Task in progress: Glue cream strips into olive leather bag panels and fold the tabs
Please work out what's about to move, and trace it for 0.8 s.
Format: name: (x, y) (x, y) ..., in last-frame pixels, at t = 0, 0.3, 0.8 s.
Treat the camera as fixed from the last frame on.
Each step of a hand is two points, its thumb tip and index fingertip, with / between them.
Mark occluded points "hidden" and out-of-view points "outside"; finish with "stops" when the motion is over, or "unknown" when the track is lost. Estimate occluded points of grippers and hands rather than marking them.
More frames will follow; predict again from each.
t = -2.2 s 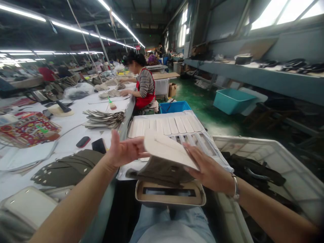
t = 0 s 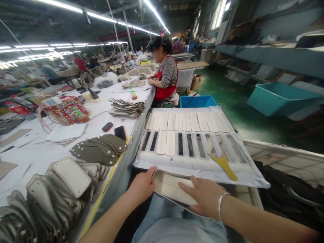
cream strip with olive flap: (175, 188) (176, 184) (190, 191)
olive leather bag panel: (173, 198) (175, 189) (188, 194)
left hand: (152, 181)/(157, 168) (185, 222)/(183, 201) (198, 233)/(213, 201)
right hand: (193, 206)/(179, 184) (194, 208)/(181, 180) (227, 206)/(217, 193)

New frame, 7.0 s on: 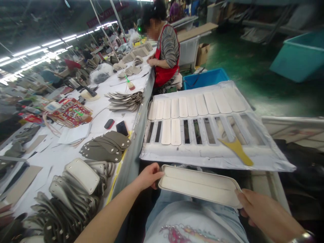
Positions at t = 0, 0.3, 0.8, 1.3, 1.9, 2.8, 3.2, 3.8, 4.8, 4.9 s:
cream strip with olive flap: (199, 186) (192, 184) (188, 185) (187, 185) (188, 185) (195, 188) (193, 186) (196, 189) (196, 190) (192, 189)
olive leather bag panel: (199, 188) (192, 187) (188, 188) (187, 187) (188, 188) (195, 190) (193, 188) (196, 184) (196, 184) (193, 183)
left hand: (162, 172)/(156, 172) (198, 202)/(201, 186) (223, 226)/(226, 204) (224, 228)/(225, 202) (225, 230)/(225, 203) (180, 191)/(182, 179) (162, 175)/(156, 174) (202, 182)/(214, 182) (204, 183)/(214, 179) unknown

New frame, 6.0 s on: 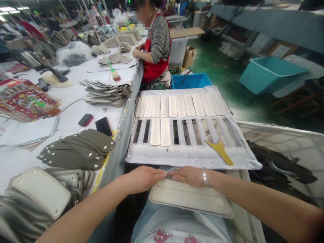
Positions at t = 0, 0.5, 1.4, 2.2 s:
left hand: (159, 182)/(168, 177) (158, 185)/(165, 178) (204, 219)/(209, 215) (203, 208)/(204, 209)
right hand: (172, 178)/(166, 179) (176, 179)/(169, 181) (236, 223)/(233, 222) (226, 213)/(232, 223)

